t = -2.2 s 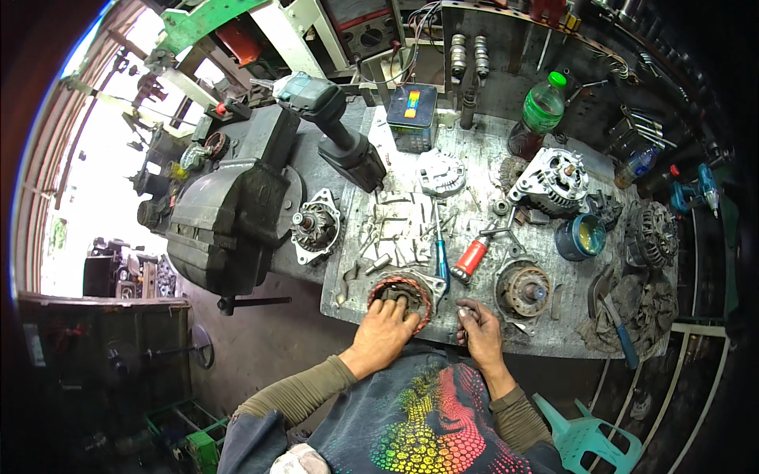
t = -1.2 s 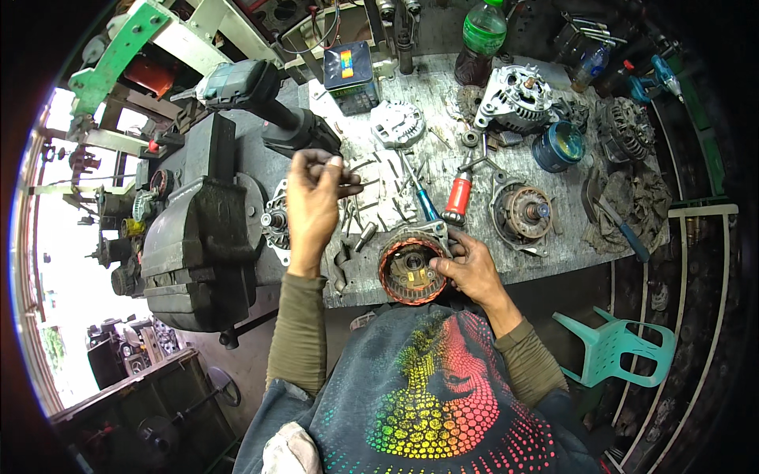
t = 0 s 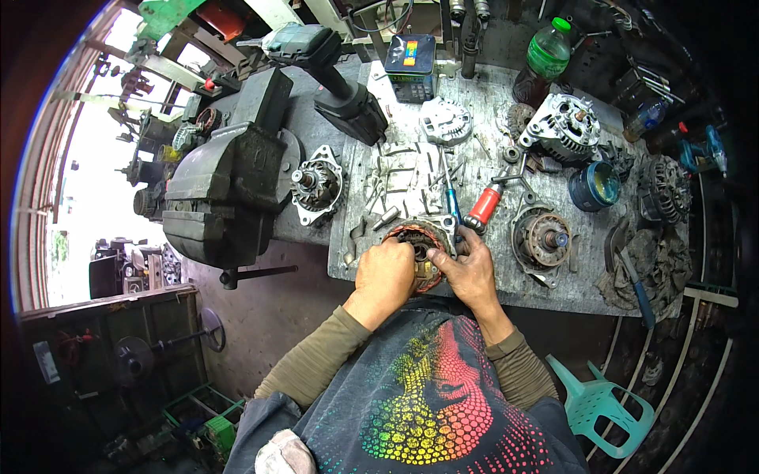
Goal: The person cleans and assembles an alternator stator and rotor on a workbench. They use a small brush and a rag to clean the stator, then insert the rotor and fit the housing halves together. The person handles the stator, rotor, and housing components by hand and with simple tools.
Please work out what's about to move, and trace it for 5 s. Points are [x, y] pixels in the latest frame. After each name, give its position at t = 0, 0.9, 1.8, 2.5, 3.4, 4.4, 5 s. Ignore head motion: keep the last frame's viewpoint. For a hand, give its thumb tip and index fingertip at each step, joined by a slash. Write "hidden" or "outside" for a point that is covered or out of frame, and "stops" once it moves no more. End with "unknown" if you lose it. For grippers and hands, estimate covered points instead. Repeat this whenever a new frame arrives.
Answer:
alternator housing with copper stator windings: [419, 252] [418, 250] [418, 251] [417, 251] [421, 248] [388, 268] [394, 273]
thin metal pin: hidden hidden hidden hidden hidden [404, 209] [438, 273]
left hand: [404, 268]/[400, 264] [406, 262]/[400, 258] [407, 266]/[399, 262] [408, 266]/[402, 261] [411, 260]/[402, 255] [405, 276]/[407, 260] [389, 273]/[397, 249]
right hand: [429, 251]/[448, 230] [428, 249]/[448, 229] [427, 248]/[453, 230] [428, 247]/[449, 228] [429, 240]/[443, 218] [373, 263]/[399, 238] [448, 277]/[453, 284]

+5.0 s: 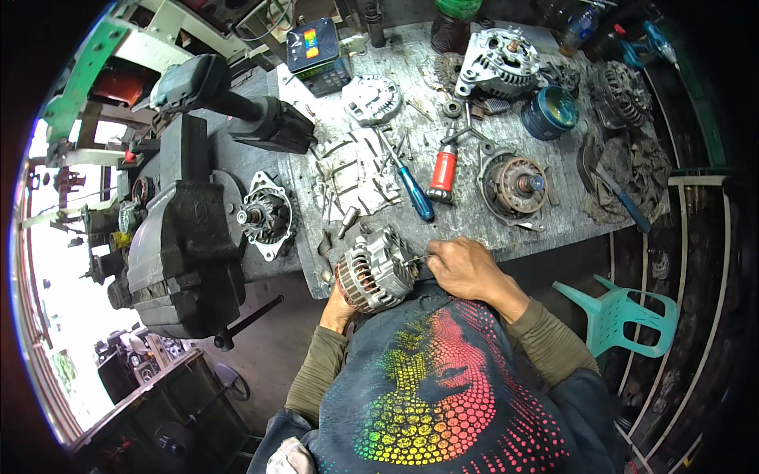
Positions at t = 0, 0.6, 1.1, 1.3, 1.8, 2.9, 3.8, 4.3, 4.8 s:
alternator housing with copper stator windings: [376, 271] [376, 271] [384, 271] [385, 271] [387, 269] [388, 268] [390, 267] [391, 266] [409, 256]
left hand: [371, 274]/[370, 246] [376, 277]/[374, 246] [391, 286]/[384, 249] [393, 286]/[391, 249] [395, 271]/[400, 247] [393, 272]/[394, 250] [390, 272]/[387, 250] [380, 259]/[390, 249] [392, 252]/[405, 254]
right hand: [431, 258]/[439, 262] [418, 266]/[425, 258] [435, 259]/[437, 258] [437, 265]/[436, 263] [447, 257]/[433, 251] [442, 263]/[433, 257] [438, 265]/[429, 257] [442, 266]/[431, 258] [446, 261]/[441, 253]

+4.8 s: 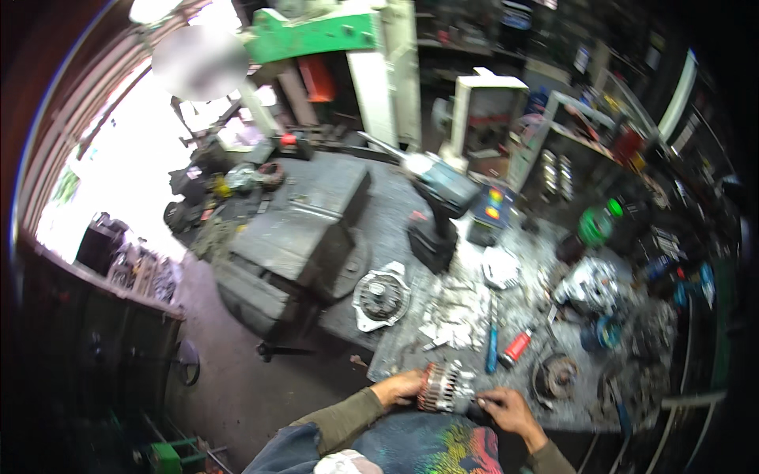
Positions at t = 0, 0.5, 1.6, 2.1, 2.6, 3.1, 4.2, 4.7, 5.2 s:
right hand: [481, 404]/[479, 397] [484, 399]/[480, 395] [486, 399]/[481, 392] [485, 399]/[480, 393] [485, 397]/[479, 390] [484, 398]/[479, 392] [486, 396]/[480, 394] [487, 401]/[480, 397] [470, 398]/[460, 399]

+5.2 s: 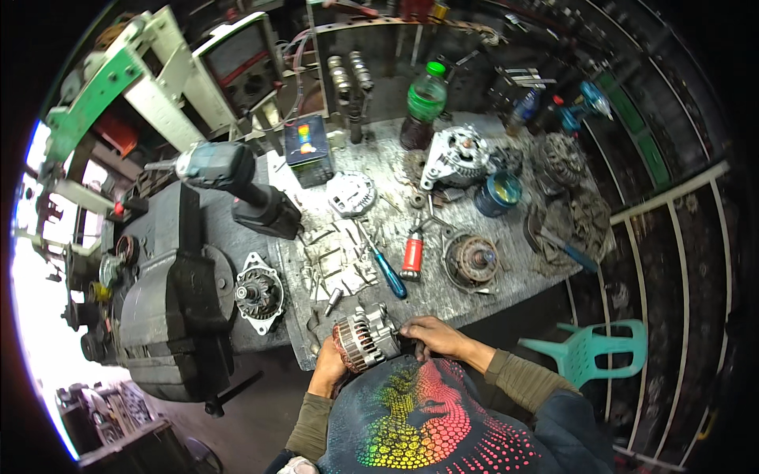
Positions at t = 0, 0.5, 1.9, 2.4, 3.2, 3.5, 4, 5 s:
alternator housing with copper stator windings: [366, 338] [362, 340] [369, 336] [373, 335] [377, 338] [380, 338] [390, 311] [445, 316]
left hand: [357, 337]/[361, 325] [349, 340]/[356, 327] [358, 333]/[362, 325] [367, 332]/[370, 327] [371, 331]/[379, 324] [372, 330]/[381, 324] [385, 319]/[388, 326] [333, 323]/[330, 314]
right hand: [404, 330]/[398, 335] [399, 327]/[393, 325] [405, 322]/[400, 332] [408, 321]/[404, 331] [406, 331]/[407, 333] [412, 329]/[416, 331] [421, 305]/[411, 314] [467, 292]/[435, 287]

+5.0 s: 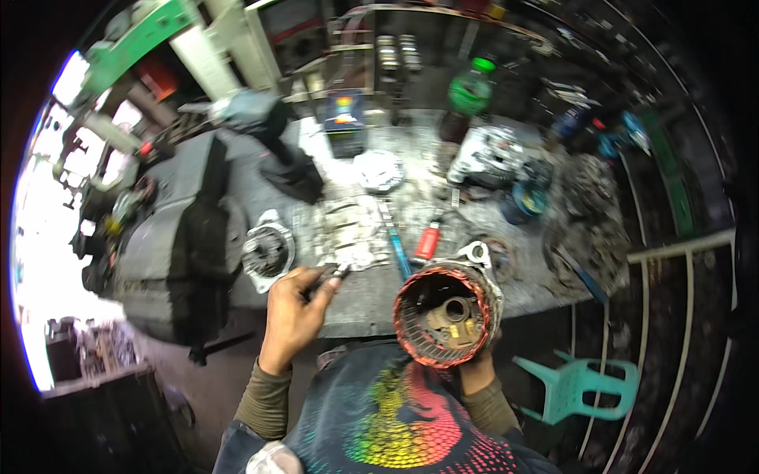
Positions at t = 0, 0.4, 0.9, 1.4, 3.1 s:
alternator housing with copper stator windings: [447, 312] [504, 340] [566, 327] [556, 298] [547, 298]
small metal pick tool: [336, 274] [360, 240] hidden hidden hidden
left hand: [332, 289]/[332, 280] [360, 248]/[358, 225] [442, 228]/[439, 218] [517, 187]/[511, 178] [513, 305]/[535, 267]
right hand: [474, 292]/[444, 280] [523, 331]/[499, 309] [592, 340]/[580, 311] [599, 310]/[578, 283] [583, 331]/[567, 297]

